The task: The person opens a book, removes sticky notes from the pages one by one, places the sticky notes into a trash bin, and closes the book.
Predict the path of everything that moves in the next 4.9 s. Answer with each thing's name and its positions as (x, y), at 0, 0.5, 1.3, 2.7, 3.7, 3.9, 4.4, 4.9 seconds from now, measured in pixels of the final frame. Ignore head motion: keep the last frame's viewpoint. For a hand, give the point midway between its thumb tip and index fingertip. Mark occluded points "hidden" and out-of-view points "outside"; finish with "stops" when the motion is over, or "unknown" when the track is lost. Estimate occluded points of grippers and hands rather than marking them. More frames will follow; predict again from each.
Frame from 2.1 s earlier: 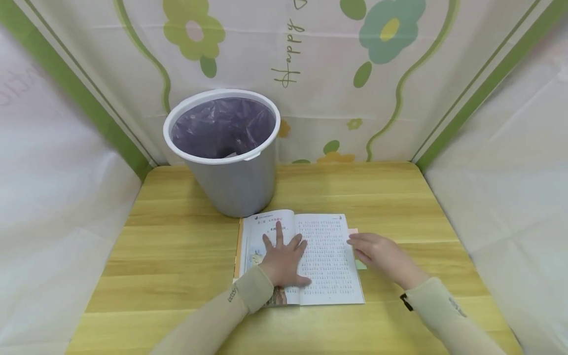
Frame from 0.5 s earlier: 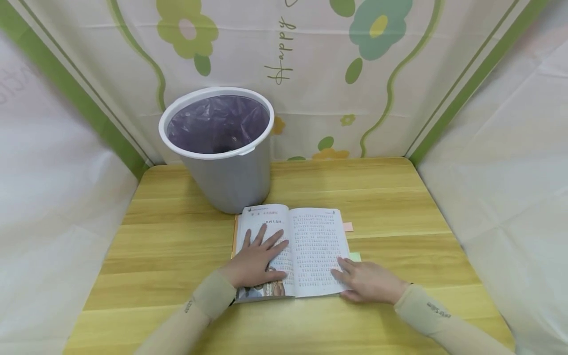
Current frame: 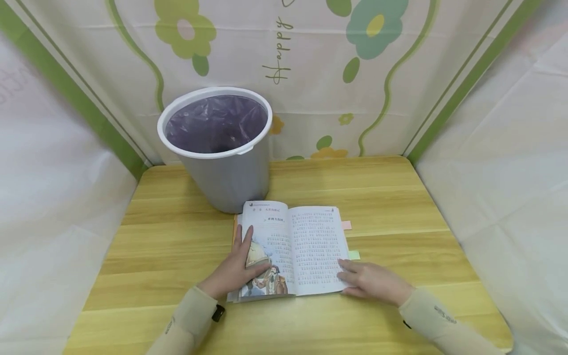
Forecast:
right hand: (342, 287) (342, 261) (347, 253) (342, 258) (346, 253) (335, 258) (302, 272) (294, 276)

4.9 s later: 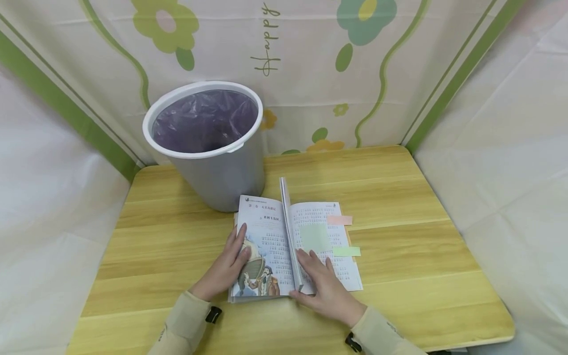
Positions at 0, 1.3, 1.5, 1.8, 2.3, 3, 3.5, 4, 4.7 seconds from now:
left hand: (245, 237) (233, 235) (232, 236) (231, 238) (237, 242) (273, 260) (287, 255) (297, 251) (298, 253)
right hand: (293, 275) (283, 285) (283, 288) (285, 291) unknown

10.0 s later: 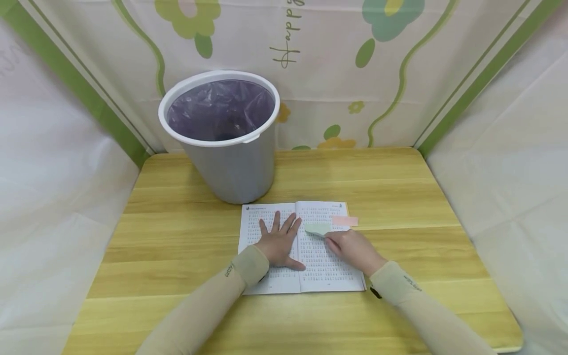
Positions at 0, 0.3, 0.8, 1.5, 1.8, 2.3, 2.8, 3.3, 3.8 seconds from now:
pale green square sticky note: (318, 230) (317, 229) (321, 228) (329, 221) (332, 218) (340, 207) (350, 179) (326, 125) hidden
right hand: (325, 243) (328, 241) (332, 236) (340, 229) (343, 224) (351, 215) (361, 187) (344, 132) unknown

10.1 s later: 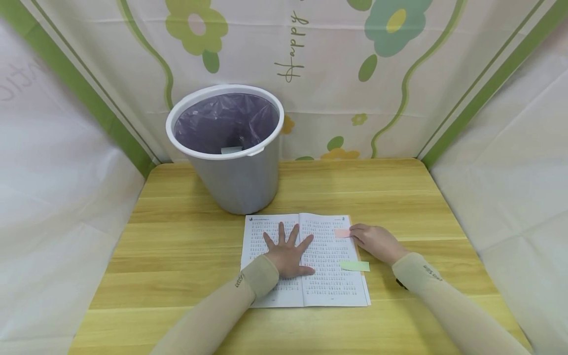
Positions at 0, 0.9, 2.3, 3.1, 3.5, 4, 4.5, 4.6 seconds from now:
pink sticky note strip: (346, 233) (346, 232) (369, 209) (371, 171) (349, 138) (322, 100) (266, 94) (255, 97)
right hand: (353, 239) (353, 237) (379, 215) (383, 177) (361, 145) (337, 104) (282, 96) (271, 99)

